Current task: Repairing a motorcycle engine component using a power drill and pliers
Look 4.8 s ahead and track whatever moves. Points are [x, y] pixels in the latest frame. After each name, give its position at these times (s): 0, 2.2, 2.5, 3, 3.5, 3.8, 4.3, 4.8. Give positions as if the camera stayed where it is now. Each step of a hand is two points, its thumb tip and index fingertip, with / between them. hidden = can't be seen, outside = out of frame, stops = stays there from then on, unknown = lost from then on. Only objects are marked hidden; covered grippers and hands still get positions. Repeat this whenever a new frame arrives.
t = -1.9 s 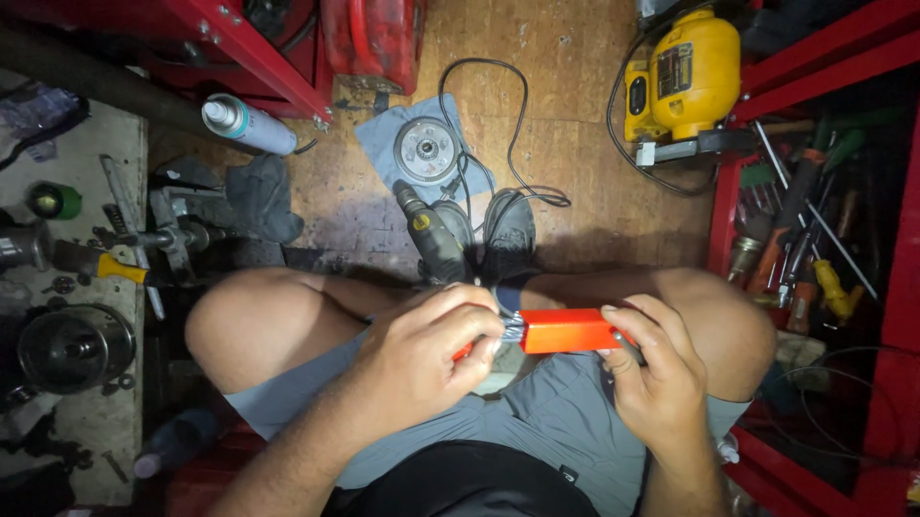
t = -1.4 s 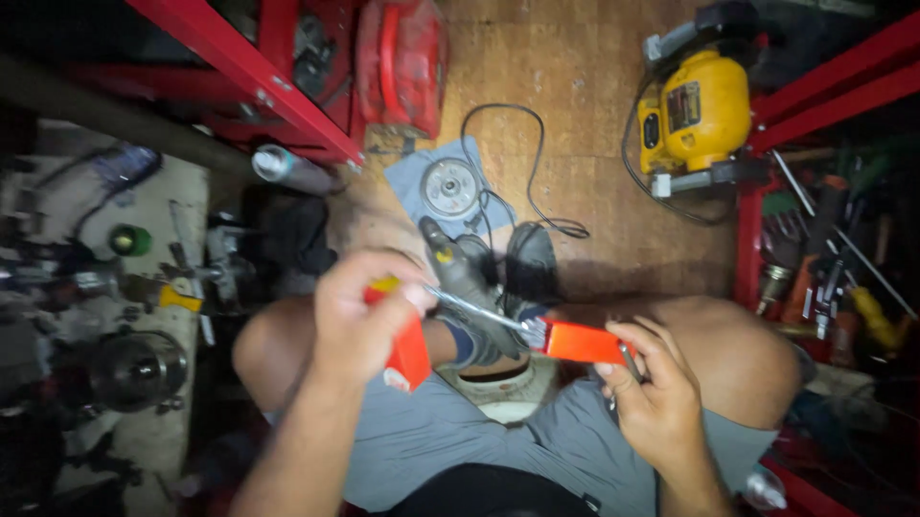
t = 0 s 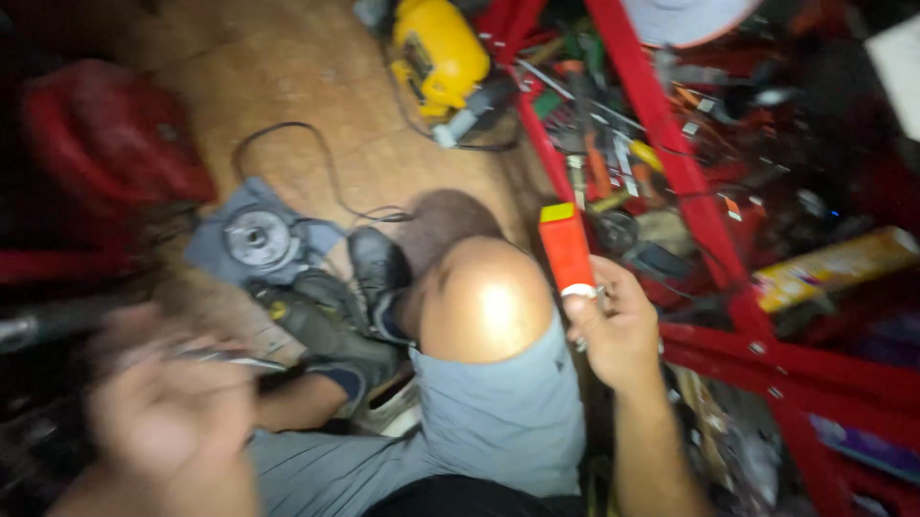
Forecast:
steel drill bit: [230, 358] hidden hidden hidden hidden hidden [360, 213] [356, 216]
grey corded power drill: [316, 327] [358, 313] [320, 301] [341, 304] [355, 346] [364, 345] [368, 342] [358, 332]
metal chuck key: [601, 299] hidden hidden hidden hidden hidden [377, 196] [376, 199]
left hand: [163, 358]/[158, 335] [371, 299]/[341, 271] [335, 277]/[304, 262] [287, 280]/[323, 281] [299, 298]/[345, 290] [310, 292]/[338, 278] [390, 286]/[372, 276] [388, 287]/[373, 276]
right hand: [566, 302]/[583, 265] [810, 239]/[847, 175] [352, 317]/[346, 295] [322, 334]/[327, 314] [337, 328]/[345, 320] [347, 336]/[356, 340] [357, 208]/[362, 218] [349, 205]/[357, 214]

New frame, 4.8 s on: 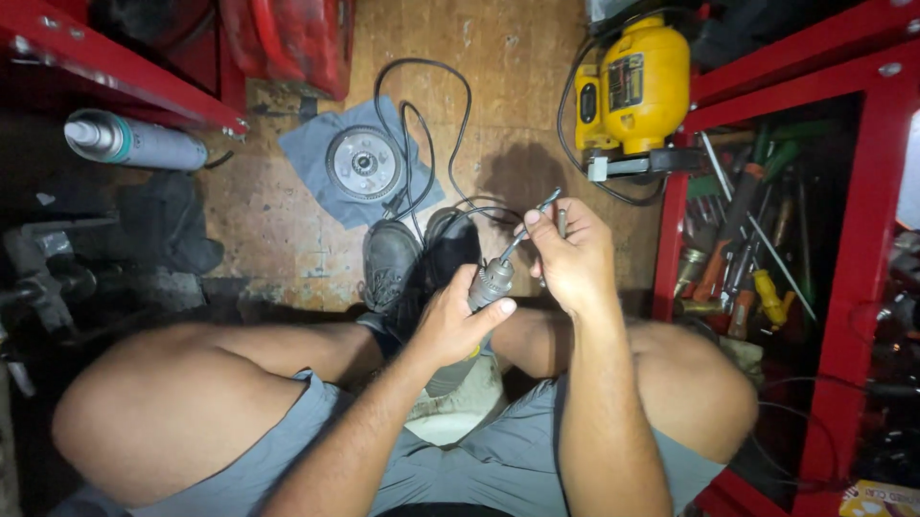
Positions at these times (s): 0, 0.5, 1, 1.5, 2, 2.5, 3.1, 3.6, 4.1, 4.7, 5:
steel drill bit: [529, 225] [535, 226] [532, 228] [528, 228] [526, 230] [524, 231] [520, 229] [507, 231] stops
metal chuck key: [562, 221] [567, 220] [564, 220] [558, 223] [557, 227] [551, 228] [546, 225] [525, 238] stops
left hand: [509, 305]/[488, 279] [472, 279]/[474, 258] [490, 296]/[475, 258] [486, 300]/[473, 257] [481, 302]/[463, 258] [482, 304]/[463, 258] [474, 300]/[469, 259] [491, 308]/[471, 259] [487, 303]/[471, 258] [482, 291]/[480, 261] [482, 297]/[478, 268]
right hand: [530, 211]/[531, 224] [536, 211]/[538, 224] [534, 214]/[537, 227] [530, 217]/[532, 231] [530, 218]/[532, 230] [527, 219]/[528, 231] [521, 220]/[521, 231] [501, 239]/[506, 250] [503, 239]/[508, 248] [506, 233]/[507, 245] [498, 232]/[509, 253]

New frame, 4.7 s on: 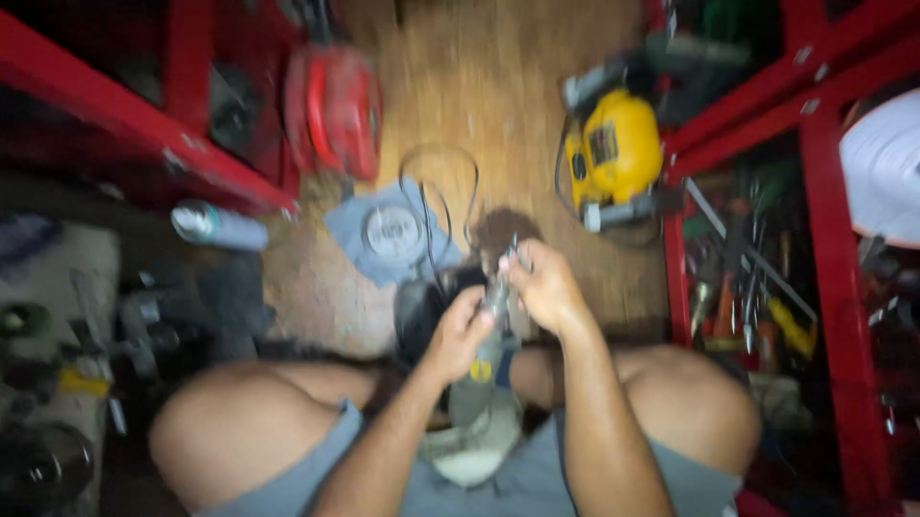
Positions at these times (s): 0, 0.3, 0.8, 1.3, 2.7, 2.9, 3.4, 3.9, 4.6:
steel drill bit: [509, 256] [505, 258] [464, 242] [450, 241] [450, 237] [448, 234] [465, 239] [473, 255] [442, 254]
grey corded power drill: [479, 366] [479, 363] [463, 337] [456, 339] [451, 343] [447, 337] [452, 349] [457, 359] [451, 341]
metal chuck key: [523, 261] [520, 264] [525, 297] [512, 287] [462, 281] [465, 275] [484, 286] [489, 298] [465, 279]
left hand: [492, 314]/[490, 292] [492, 319]/[489, 297] [470, 292]/[462, 276] [453, 277]/[461, 274] [439, 262]/[457, 265] [439, 259]/[455, 262] [457, 270]/[462, 269] [460, 279]/[473, 278] [439, 272]/[447, 269]
right hand: [507, 263]/[510, 274] [500, 261]/[510, 277] [522, 273]/[514, 259] [500, 286]/[481, 308] [452, 288]/[476, 279] [463, 273]/[470, 279] [505, 272]/[492, 295] [486, 306]/[494, 300] [462, 272]/[470, 284]

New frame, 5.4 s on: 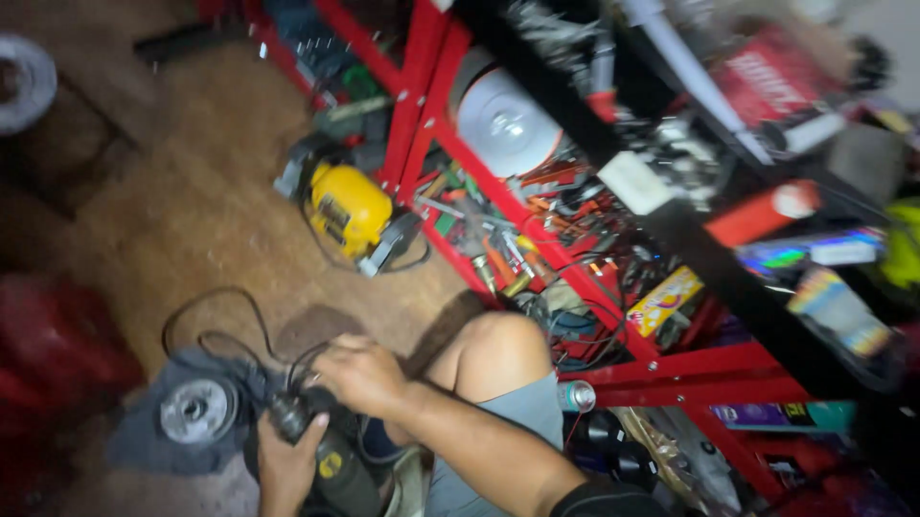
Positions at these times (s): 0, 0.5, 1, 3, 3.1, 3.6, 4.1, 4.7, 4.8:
grey corded power drill: [325, 460] [297, 449] [315, 471] [302, 490] [302, 480] [288, 484] [282, 484] stops
metal chuck key: [310, 376] [740, 53] hidden hidden hidden hidden hidden hidden hidden
left hand: [320, 420]/[277, 407] [293, 416]/[272, 413] [300, 427]/[280, 422] [293, 452]/[272, 450] [295, 442]/[273, 443] [274, 445]/[249, 436] [270, 448]/[251, 440] [271, 447]/[260, 443] [262, 447]/[255, 458]
right hand: [314, 379]/[320, 375] [696, 53]/[715, 39] unknown

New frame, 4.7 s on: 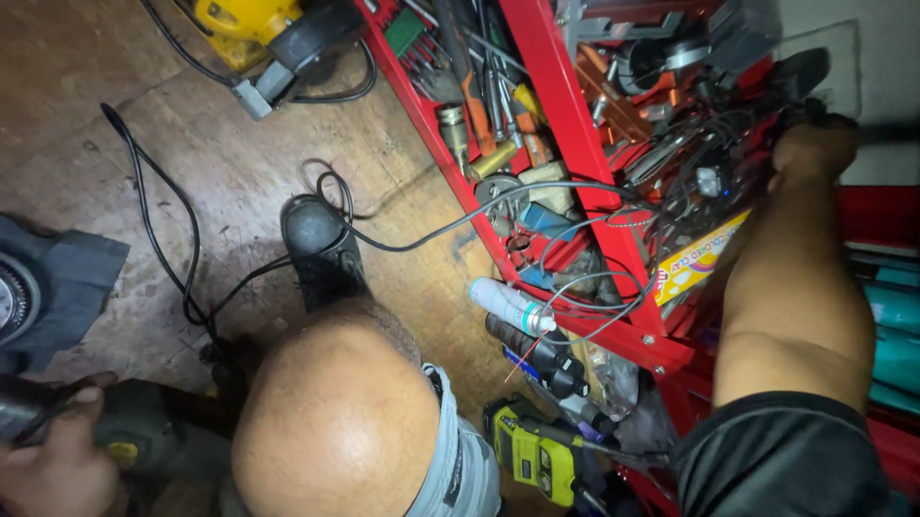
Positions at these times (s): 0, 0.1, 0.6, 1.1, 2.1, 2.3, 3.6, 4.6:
steel drill bit: hidden hidden hidden outside hidden hidden hidden [56, 360]
grey corded power drill: [132, 438] [131, 438] [169, 426] [134, 440] [196, 287] [192, 274] [170, 289] [160, 475]
blue-grey cloth: [60, 290] [60, 290] [60, 290] [60, 290] outside outside [61, 386] [45, 362]
left hand: [98, 390]/[78, 383] [85, 383]/[76, 397] [142, 367]/[114, 376] [71, 392]/[54, 395] [95, 333]/[83, 321] [71, 326]/[72, 329] [155, 381]/[200, 384] [108, 442]/[137, 435]

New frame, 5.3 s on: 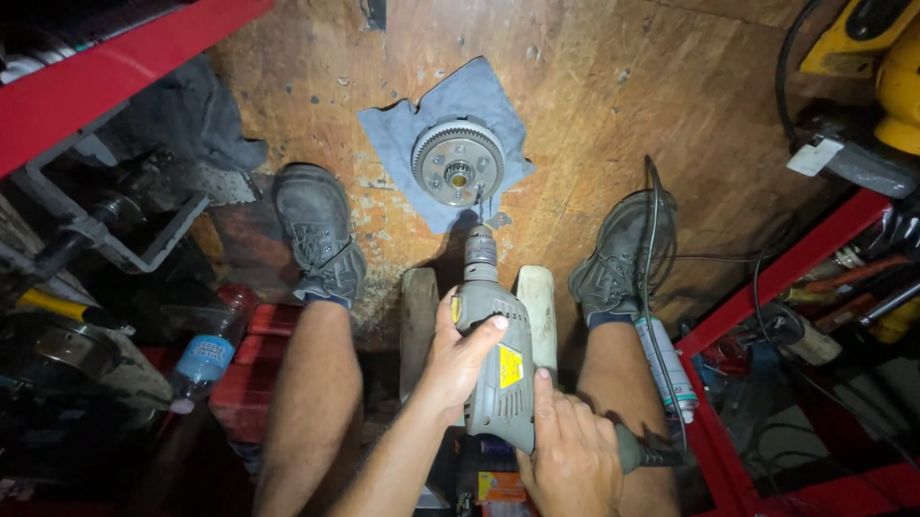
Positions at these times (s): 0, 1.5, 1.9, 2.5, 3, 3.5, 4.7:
grey corded power drill: [497, 359] [499, 355] [491, 343] [491, 352] [501, 326] stops
left hand: [500, 321]/[464, 288] [499, 312]/[464, 283] [489, 294]/[446, 275] [498, 317]/[461, 317] [515, 316]/[463, 310] [516, 312]/[462, 308] [513, 321]/[458, 313]
right hand: [520, 434]/[544, 370] [523, 429]/[545, 363] [516, 426]/[514, 351] [539, 399]/[513, 354] [558, 398]/[528, 349] [558, 397]/[534, 344] [566, 400]/[537, 349]

